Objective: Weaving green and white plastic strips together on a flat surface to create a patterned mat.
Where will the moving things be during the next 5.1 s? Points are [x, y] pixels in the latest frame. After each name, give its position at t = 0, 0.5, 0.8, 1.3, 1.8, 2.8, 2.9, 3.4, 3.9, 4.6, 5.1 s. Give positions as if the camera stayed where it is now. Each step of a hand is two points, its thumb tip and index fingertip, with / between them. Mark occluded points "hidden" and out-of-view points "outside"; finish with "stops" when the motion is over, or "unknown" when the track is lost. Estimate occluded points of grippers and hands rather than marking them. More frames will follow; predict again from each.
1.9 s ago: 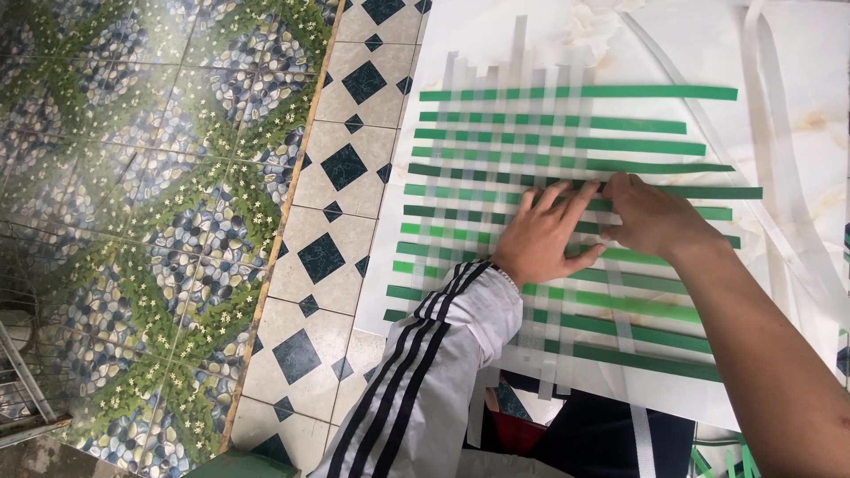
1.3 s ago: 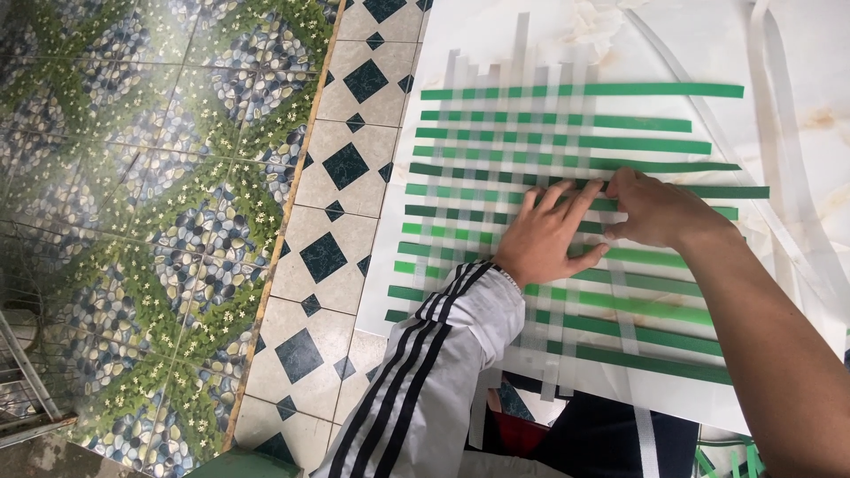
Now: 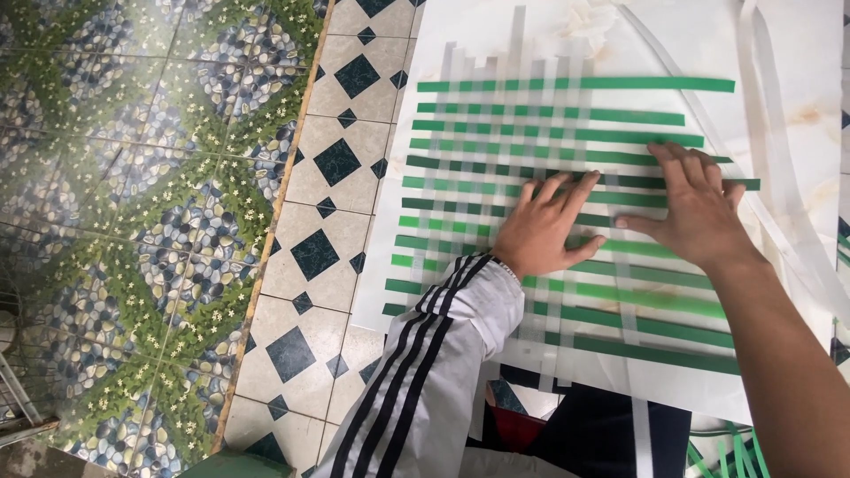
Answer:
translucent white plastic strip: [628, 321] [628, 321] [628, 321] [608, 328] [592, 329] [593, 323] [592, 322] [588, 318] [586, 313] [590, 306] [590, 289]
right hand: [613, 221]/[648, 147] [702, 252]/[710, 250] [653, 435]/[673, 425] [617, 408]/[595, 407] [601, 410]/[577, 416] [595, 408]/[574, 409] [593, 406]/[571, 406] [587, 397]/[562, 393] [584, 400]/[567, 424] [635, 147]/[630, 148] [601, 169]/[610, 145]

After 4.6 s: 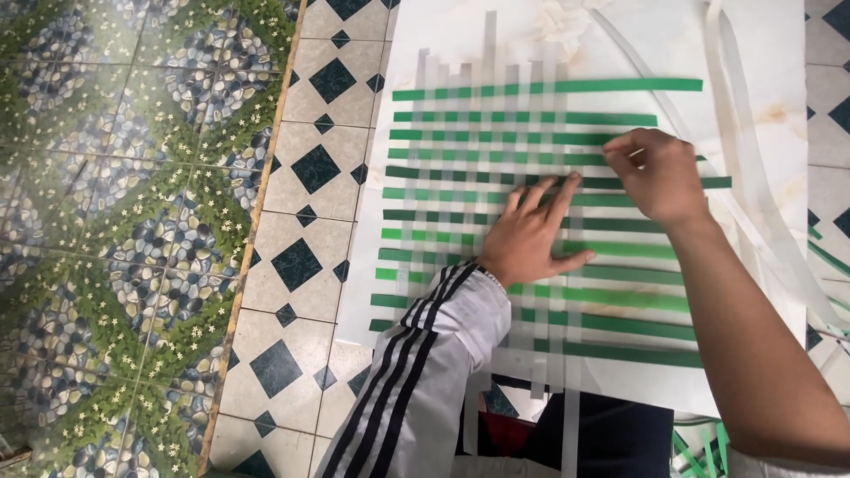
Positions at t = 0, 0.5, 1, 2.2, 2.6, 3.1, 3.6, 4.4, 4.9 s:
translucent white plastic strip: [574, 312] [573, 294] stops
left hand: [594, 255]/[576, 175] [595, 254]/[576, 170] [595, 249]/[569, 165] [596, 252]/[565, 162] stops
right hand: [611, 151]/[606, 153] [579, 173]/[587, 149] [575, 176]/[586, 154] [572, 174]/[588, 149] [575, 171]/[590, 148] [574, 171]/[591, 150] [575, 169]/[590, 149] [571, 195]/[589, 150] [573, 191]/[590, 148]

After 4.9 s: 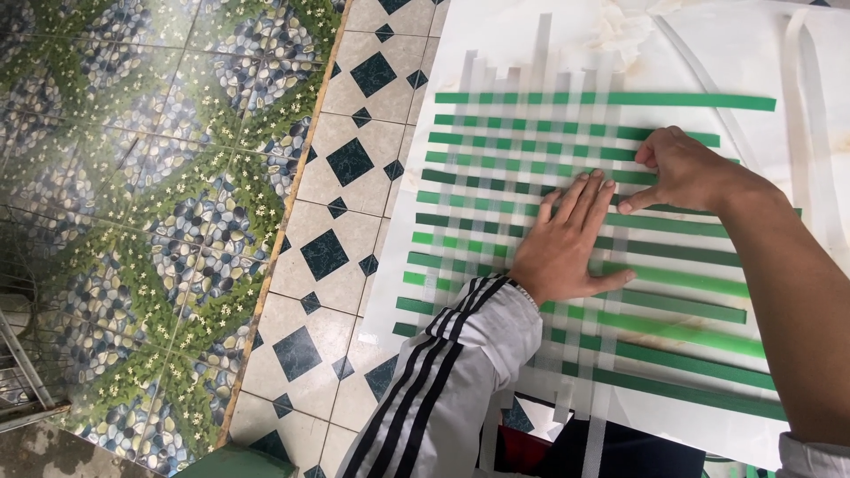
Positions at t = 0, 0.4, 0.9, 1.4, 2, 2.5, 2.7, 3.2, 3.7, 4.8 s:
translucent white plastic strip: [611, 316] [611, 317] [613, 315] [613, 311] [614, 311] [615, 312] [614, 311] [620, 308] [619, 303] [607, 290]
left hand: [634, 276]/[610, 182] [634, 276]/[610, 182] [635, 276]/[611, 183] [636, 277]/[612, 184] [639, 279]/[611, 182] [638, 280]/[614, 184] [638, 278]/[615, 184] [638, 281]/[616, 183] [640, 298]/[620, 185] [640, 303]/[621, 190]
right hand: [619, 212]/[641, 167] [621, 207]/[642, 161] [628, 214]/[626, 159] [628, 206]/[626, 153] [609, 213]/[630, 144] [608, 203]/[629, 151] [608, 198]/[627, 151] [618, 203]/[634, 146] [625, 212]/[631, 150] [621, 202]/[632, 142]

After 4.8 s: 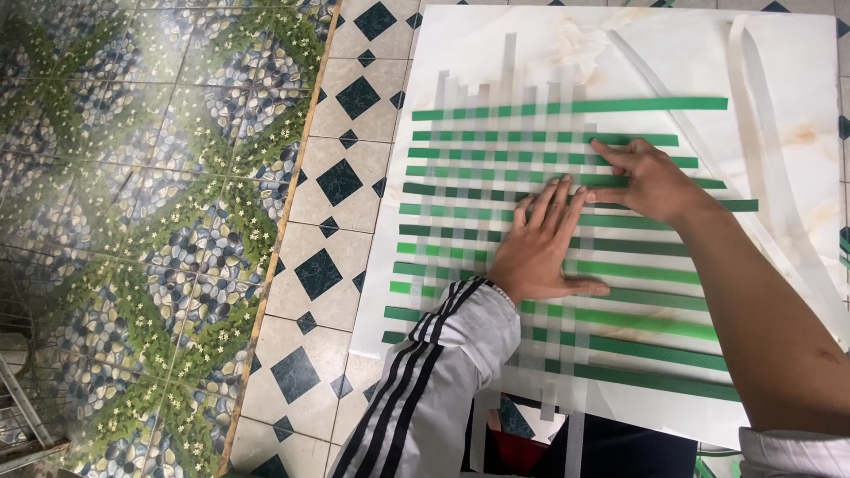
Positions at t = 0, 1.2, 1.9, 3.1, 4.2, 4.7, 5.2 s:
translucent white plastic strip: [583, 285] [584, 268] [588, 255] [590, 243] [589, 238] stops
left hand: [609, 293]/[584, 188] [603, 220]/[578, 158] [587, 148]/[578, 108] [578, 146]/[578, 104] stops
right hand: [588, 200]/[594, 145] [587, 139]/[591, 116] [608, 142]/[605, 125] [586, 146]/[597, 124] [587, 165]/[600, 120] [584, 162]/[599, 119] [584, 158]/[602, 115]

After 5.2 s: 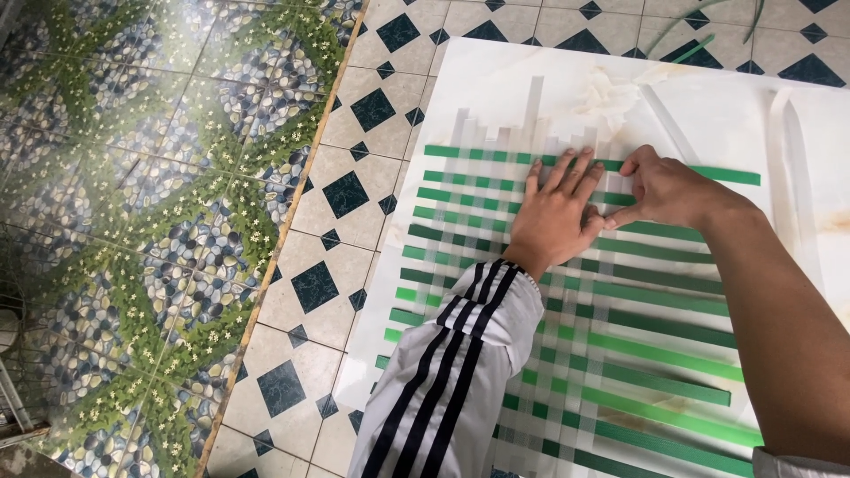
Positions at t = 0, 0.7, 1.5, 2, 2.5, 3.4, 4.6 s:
left hand: [599, 212]/[600, 166] [598, 211]/[600, 167] [597, 212]/[600, 169] [602, 213]/[599, 174] [600, 214]/[600, 174] [601, 214]/[601, 172] [582, 205]/[560, 157]
right hand: [602, 227]/[625, 181] [598, 226]/[623, 183] [598, 224]/[633, 211] [600, 225]/[627, 185] [602, 221]/[627, 179] [611, 226]/[618, 157] [594, 228]/[643, 191]

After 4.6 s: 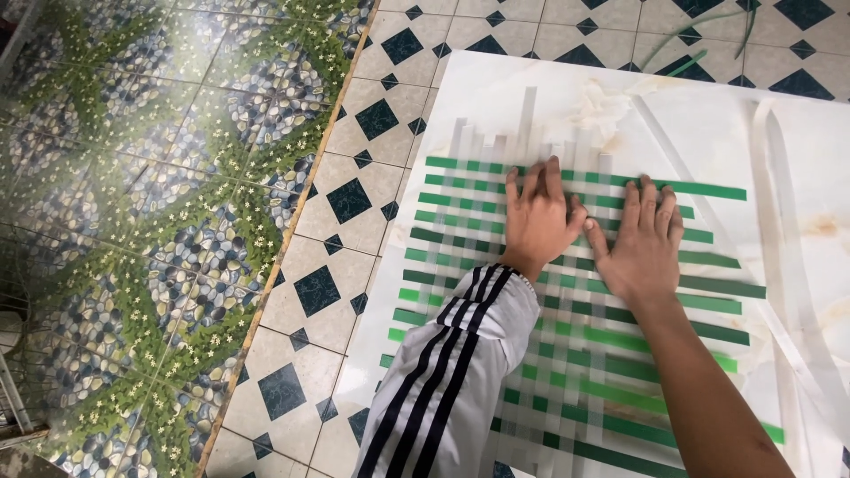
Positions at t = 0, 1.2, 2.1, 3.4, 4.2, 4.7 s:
left hand: [575, 201]/[553, 157] [559, 192]/[550, 163] [576, 228]/[556, 173] [588, 241]/[567, 172] stops
right hand: [586, 223]/[632, 189] [587, 224]/[636, 191] [596, 217]/[632, 189] outside/[584, 475] outside/[578, 462] outside/[573, 467]

